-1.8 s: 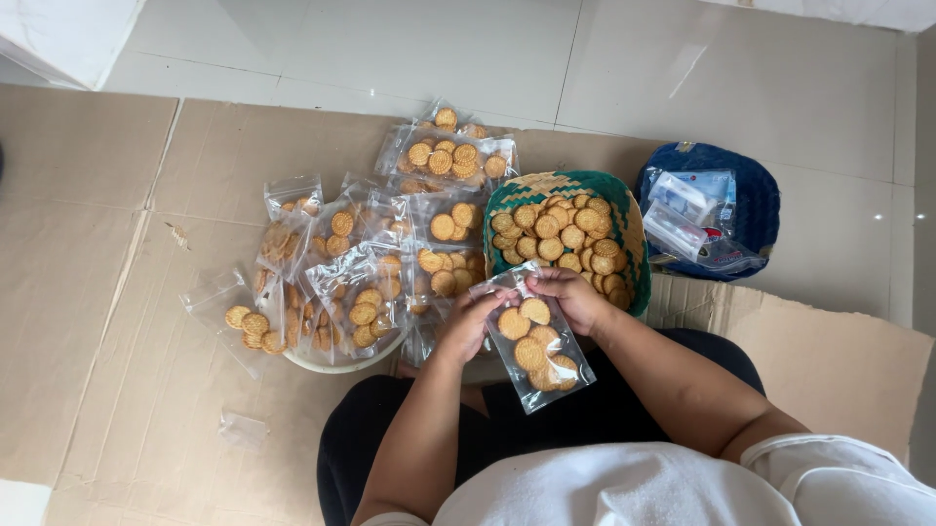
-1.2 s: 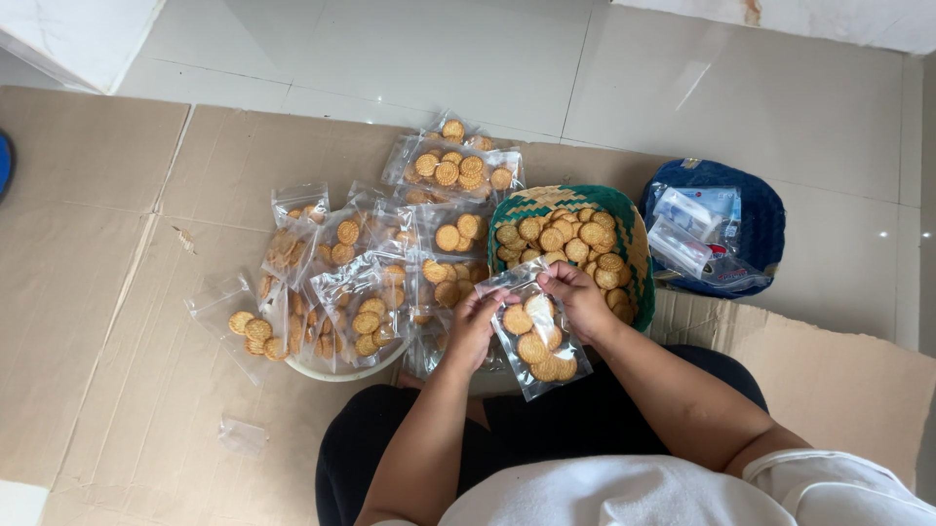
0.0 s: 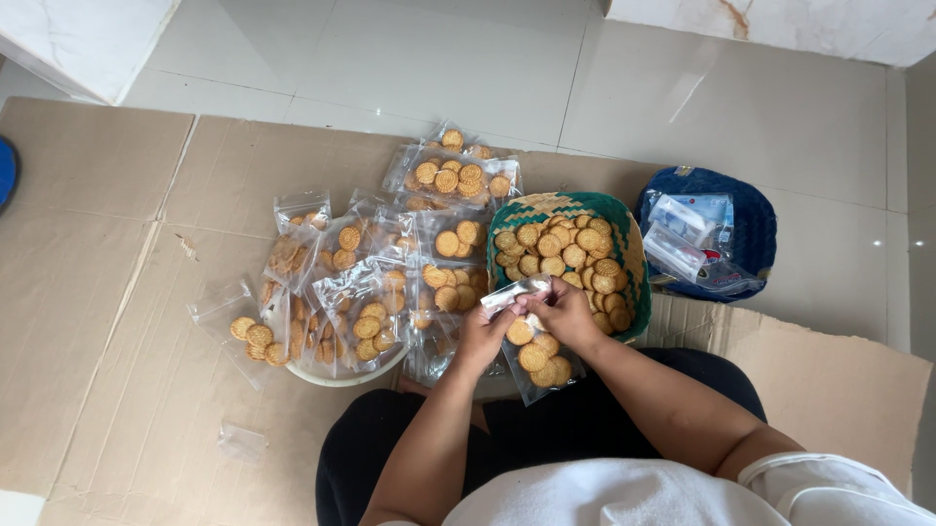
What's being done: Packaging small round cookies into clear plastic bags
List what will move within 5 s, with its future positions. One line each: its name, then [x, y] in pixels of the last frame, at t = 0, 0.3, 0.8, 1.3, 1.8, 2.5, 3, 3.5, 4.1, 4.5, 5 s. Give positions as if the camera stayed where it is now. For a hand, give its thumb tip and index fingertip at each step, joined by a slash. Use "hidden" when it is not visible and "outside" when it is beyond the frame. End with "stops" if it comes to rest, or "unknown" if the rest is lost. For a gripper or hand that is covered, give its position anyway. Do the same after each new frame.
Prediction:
clear bag filled with cookies: [535, 345] [531, 345] [528, 344] [524, 341] [522, 338] [522, 344] [517, 338] [475, 300] [453, 275] stops
left hand: [524, 305]/[525, 302] [518, 300]/[520, 301] [516, 306]/[516, 300] [508, 304]/[507, 301] [512, 308]/[504, 310] [521, 311]/[512, 313] [499, 305]/[500, 302] [437, 278]/[434, 272] [414, 276]/[395, 255] [432, 279]/[416, 250] [443, 280]/[440, 261]
right hand: [511, 297]/[527, 299] [537, 280]/[536, 302] [516, 298]/[518, 298] [513, 298]/[518, 299] [518, 300]/[529, 299] [508, 305]/[519, 303] [523, 293]/[533, 297] [536, 284]/[542, 289] [545, 269]/[544, 277] [553, 268]/[560, 279] [665, 248]/[690, 232]

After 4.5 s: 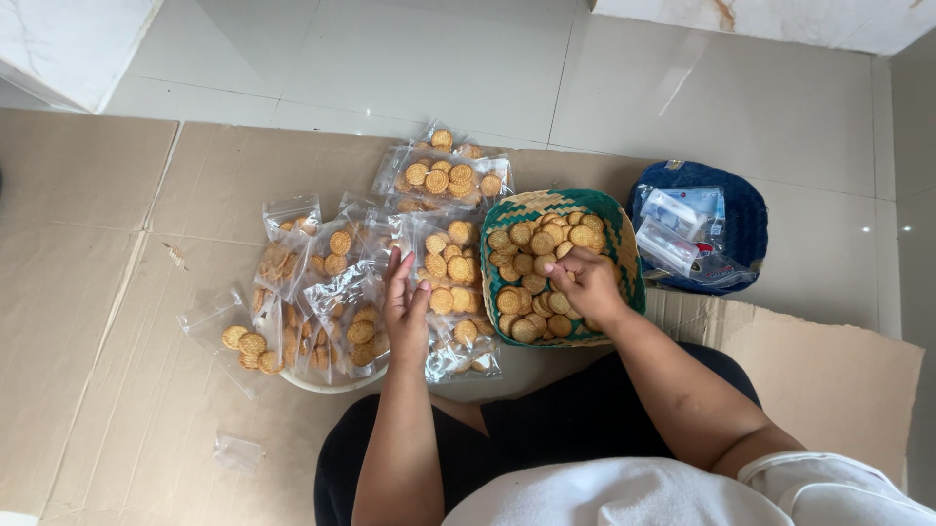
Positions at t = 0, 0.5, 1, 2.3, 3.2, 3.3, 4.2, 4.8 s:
left hand: [426, 281]/[409, 253] [438, 282]/[433, 263] [447, 288]/[451, 278] [283, 491]/[313, 502] [349, 423]/[359, 422] [416, 394]/[418, 398] [641, 454]/[628, 434] [603, 439]/[609, 398]
right hand: [547, 266]/[554, 277] [658, 243]/[684, 225] [646, 265]/[663, 235] [552, 354]/[547, 345] [540, 341]/[537, 325] [541, 336]/[535, 324] [546, 354]/[552, 349] [666, 260]/[664, 251]

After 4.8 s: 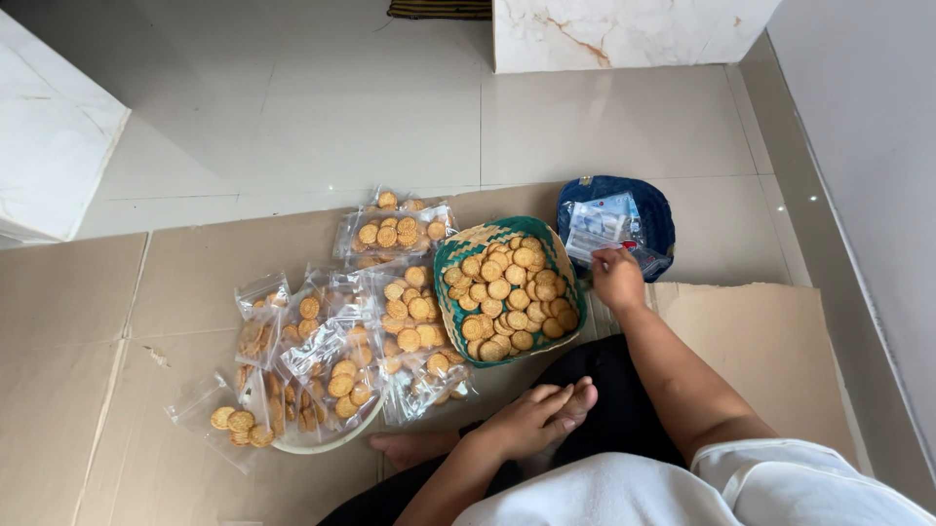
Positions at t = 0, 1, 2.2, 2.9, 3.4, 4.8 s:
left hand: [570, 424]/[572, 388] [493, 489]/[513, 495] [497, 415]/[495, 402] [514, 419]/[514, 400] [564, 420]/[564, 404] [493, 363]/[488, 343]
right hand: [597, 260]/[594, 253] [587, 258]/[592, 244] [593, 277]/[589, 272] [603, 252]/[606, 247] [549, 350]/[550, 343] [512, 320]/[510, 304]

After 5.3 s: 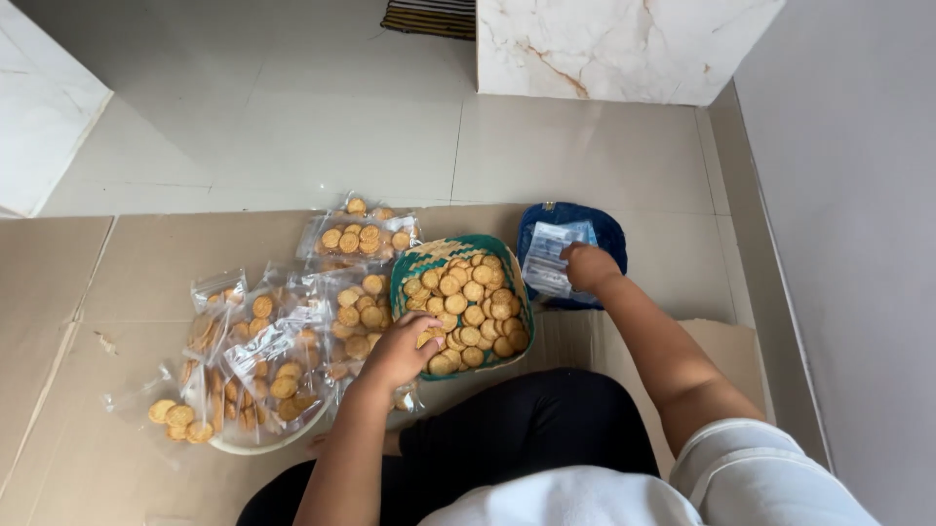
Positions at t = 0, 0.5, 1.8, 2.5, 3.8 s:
stack of empty clear bags: [551, 259] [560, 225] [440, 293] [450, 304] [411, 275]
left hand: [438, 343]/[441, 326] [452, 326]/[456, 316] [460, 326]/[444, 293] [438, 313]/[446, 307] [400, 313]/[387, 305]
right hand: [570, 266]/[562, 258] [550, 257]/[547, 248] [458, 306]/[463, 310] [464, 308]/[463, 312] [475, 318]/[474, 275]

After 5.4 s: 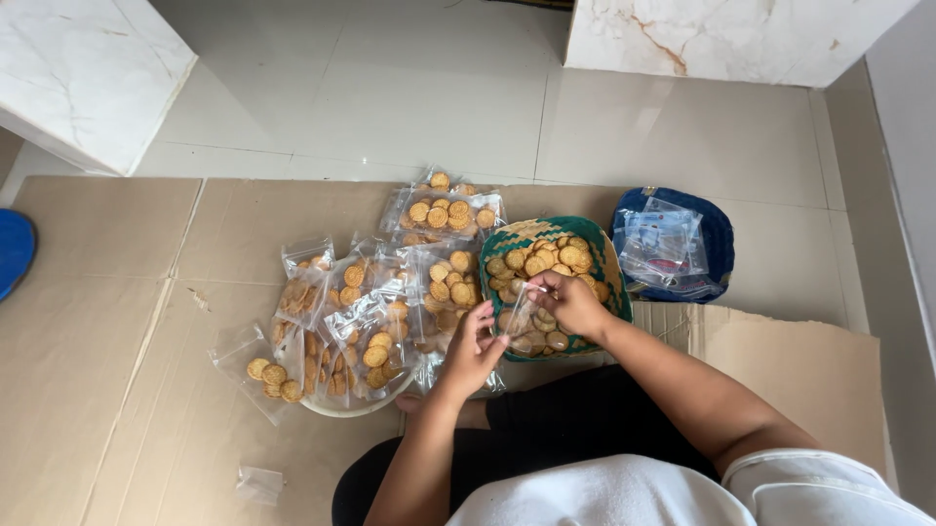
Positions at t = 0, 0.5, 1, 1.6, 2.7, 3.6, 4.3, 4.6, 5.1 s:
single empty clear bag: [529, 321] [518, 314] [525, 312] [518, 333] [505, 342] [515, 357] [521, 363] [536, 360] [542, 353]
right hand: [527, 298]/[525, 288] [525, 285]/[525, 278] [532, 278]/[532, 279] [538, 279]/[534, 288] [486, 327]/[480, 293] [492, 314]/[489, 293] [514, 304]/[518, 310] stops

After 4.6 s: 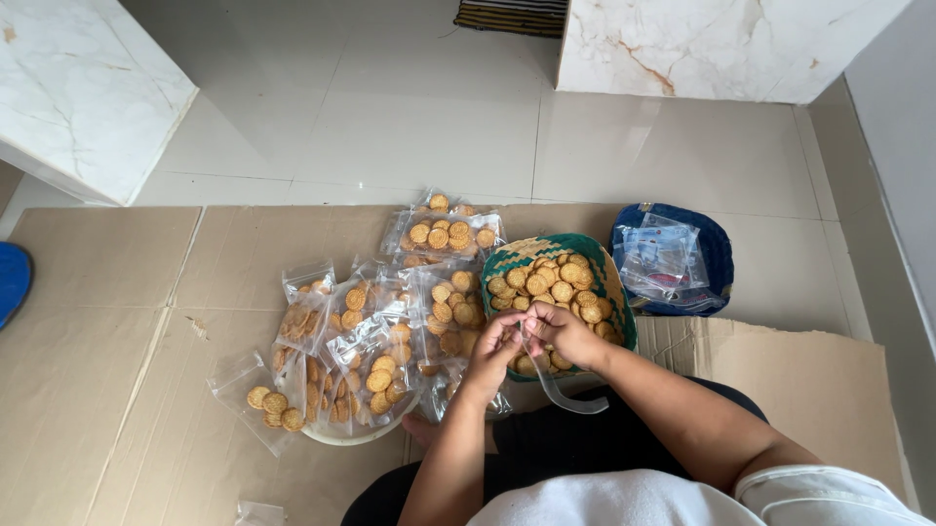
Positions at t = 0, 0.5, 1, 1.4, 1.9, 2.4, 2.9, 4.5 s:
single empty clear bag: [550, 377] [555, 370] [557, 371] [567, 360] [559, 376] [535, 411] [496, 428] [490, 369]
left hand: [529, 335]/[535, 317] [516, 324]/[517, 324] [508, 322]/[513, 331] [495, 318]/[502, 331] [498, 319]/[507, 330] [522, 325]/[525, 339] [553, 337]/[554, 350] [498, 351]/[501, 321]
right hand: [525, 321]/[526, 331] [522, 321]/[522, 328] [509, 322]/[514, 339] [525, 314]/[527, 327] [532, 313]/[535, 331] [561, 365]/[548, 366] [586, 396]/[500, 399] [605, 275]/[600, 260]

